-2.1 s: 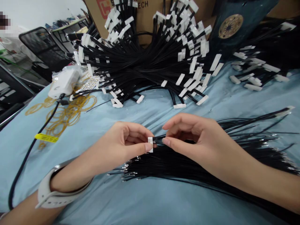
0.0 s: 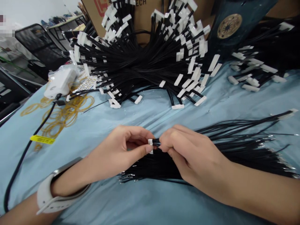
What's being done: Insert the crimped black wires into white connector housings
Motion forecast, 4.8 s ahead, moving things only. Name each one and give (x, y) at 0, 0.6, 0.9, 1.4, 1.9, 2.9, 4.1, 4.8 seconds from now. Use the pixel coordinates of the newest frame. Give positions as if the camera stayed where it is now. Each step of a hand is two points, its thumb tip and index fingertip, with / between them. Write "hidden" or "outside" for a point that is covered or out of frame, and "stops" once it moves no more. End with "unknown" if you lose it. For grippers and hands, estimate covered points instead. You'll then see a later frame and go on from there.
white connector housing with attached black wires: (150, 146) (149, 140) (148, 139) (145, 136) (143, 133) (142, 134) (143, 138) (143, 138)
small bunch of crimped black wires: hidden hidden (163, 150) (165, 151) (167, 140) (162, 140) stops
left hand: (155, 146)/(157, 146) (154, 142)/(152, 141) (152, 140)/(151, 137) (150, 138)/(148, 135) (148, 135)/(146, 132) (147, 136)/(147, 133) (148, 139)/(148, 134) (147, 139)/(148, 133)
right hand: (177, 150)/(168, 158) (161, 162)/(159, 160) (171, 154)/(170, 161) (176, 152)/(174, 163) (169, 137)/(171, 149) (167, 141)/(168, 153) (165, 146)/(167, 158) (168, 143)/(171, 154)

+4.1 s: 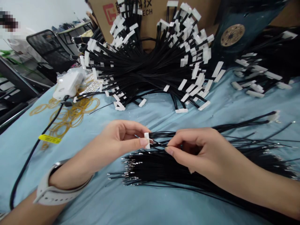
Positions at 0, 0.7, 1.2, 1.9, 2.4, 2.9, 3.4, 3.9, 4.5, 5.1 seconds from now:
white connector housing with attached black wires: (147, 140) (148, 141) (150, 143) (151, 144) (149, 138) (149, 140) (150, 141) (150, 142) (152, 142) (153, 143)
left hand: (153, 141)/(152, 136) (151, 142)/(153, 136) (154, 146)/(156, 139) (157, 147)/(157, 140) (154, 140)/(153, 135) (155, 142)/(154, 136) (154, 144)/(154, 139) stops
right hand: (169, 149)/(171, 161) (172, 146)/(175, 158) (172, 147)/(172, 156) (171, 148)/(167, 154) (173, 142)/(170, 152) (175, 145)/(172, 153) (174, 148)/(174, 159) (175, 150)/(175, 158) (169, 148)/(165, 150) (168, 147)/(169, 152)

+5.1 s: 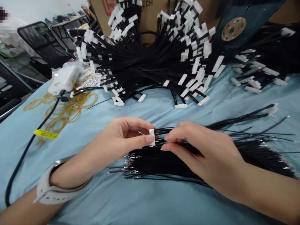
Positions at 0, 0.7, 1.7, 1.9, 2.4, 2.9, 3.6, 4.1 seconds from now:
white connector housing with attached black wires: (152, 137) (151, 139) (148, 128) (146, 128) (148, 133) (148, 134) (149, 135) (149, 137)
small bunch of crimped black wires: (163, 142) (163, 143) (164, 144) (166, 142) (166, 136) stops
left hand: (155, 138)/(156, 133) (157, 140)/(156, 134) (153, 126)/(152, 126) (151, 127)/(150, 126) (154, 134)/(152, 131) (153, 133)/(152, 130) (155, 135)/(152, 132) (153, 139)/(153, 133)
right hand: (168, 141)/(169, 145) (172, 145)/(172, 149) (170, 144)/(168, 149) (174, 138)/(169, 146) (173, 137)/(171, 144) (173, 139)/(173, 146) (171, 137)/(173, 146) (170, 136)/(173, 146)

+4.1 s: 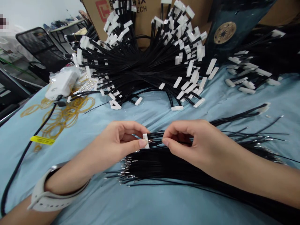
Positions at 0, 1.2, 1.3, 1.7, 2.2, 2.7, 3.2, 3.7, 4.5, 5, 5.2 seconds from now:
white connector housing with attached black wires: (146, 141) (146, 141) (146, 141) (146, 141) (147, 142) (147, 143) (148, 141) (149, 141) stops
small bunch of crimped black wires: (162, 140) (161, 142) (161, 142) (160, 140) (161, 141) (159, 142) (157, 143) (156, 143) (158, 145) (159, 146) (163, 147)
left hand: (150, 143)/(149, 136) (151, 141)/(150, 135) (151, 140)/(150, 136) (151, 142)/(151, 136) (150, 142)/(150, 138) (152, 141)/(152, 137) (151, 140)/(152, 137) (153, 142)/(155, 140) (152, 142)/(154, 142) stops
right hand: (166, 139)/(169, 150) (165, 142)/(168, 152) (166, 142)/(168, 152) (163, 141)/(166, 150) (164, 142)/(168, 153) (164, 143)/(165, 152) (161, 142)/(162, 147) (160, 143)/(162, 149) (163, 146)/(165, 151) (166, 148)/(169, 153) (167, 151)/(173, 157)

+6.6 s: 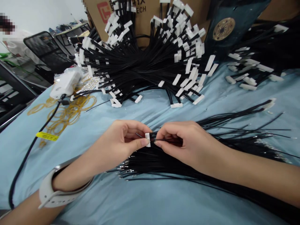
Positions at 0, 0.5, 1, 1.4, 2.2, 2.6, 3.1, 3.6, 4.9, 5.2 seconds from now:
white connector housing with attached black wires: (148, 139) (146, 135) (144, 134) (143, 134) (143, 135) (144, 138) (147, 140) (142, 125) (116, 102) (118, 104)
left hand: (151, 141)/(152, 136) (150, 136)/(150, 133) (150, 135)/(149, 131) (147, 135)/(148, 132) (148, 137)/(149, 131) (148, 138)/(150, 134) (152, 142)/(152, 135) (145, 124)/(147, 118) (120, 100)/(119, 102) (123, 105)/(122, 103)
right hand: (159, 142)/(160, 147) (164, 156)/(160, 157) (172, 144)/(159, 143) (172, 138)/(170, 145) (171, 141)/(170, 150) (169, 138)/(167, 146) (167, 139)/(164, 148) (160, 156)/(152, 140) (217, 101)/(206, 98) (210, 123)/(185, 117)

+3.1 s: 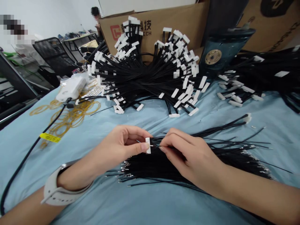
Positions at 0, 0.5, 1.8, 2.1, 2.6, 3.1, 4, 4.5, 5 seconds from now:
white connector housing with attached black wires: (148, 145) (144, 132) (123, 110) (124, 111) (128, 120) (131, 124) (125, 116) (134, 126) (133, 127)
left hand: (153, 147)/(152, 141) (147, 131)/(149, 125) (126, 108)/(125, 109) (128, 112)/(127, 110) (137, 121)/(135, 119) (144, 122)/(139, 124) (134, 117)/(134, 115) (143, 127)/(143, 128) (140, 128)/(142, 127)
right hand: (165, 145)/(163, 153) (159, 159)/(153, 146) (208, 114)/(200, 111) (203, 133)/(182, 126) (164, 165)/(165, 159) (163, 172)/(162, 182) (216, 105)/(193, 100) (159, 167)/(159, 170) (160, 146)/(157, 146)

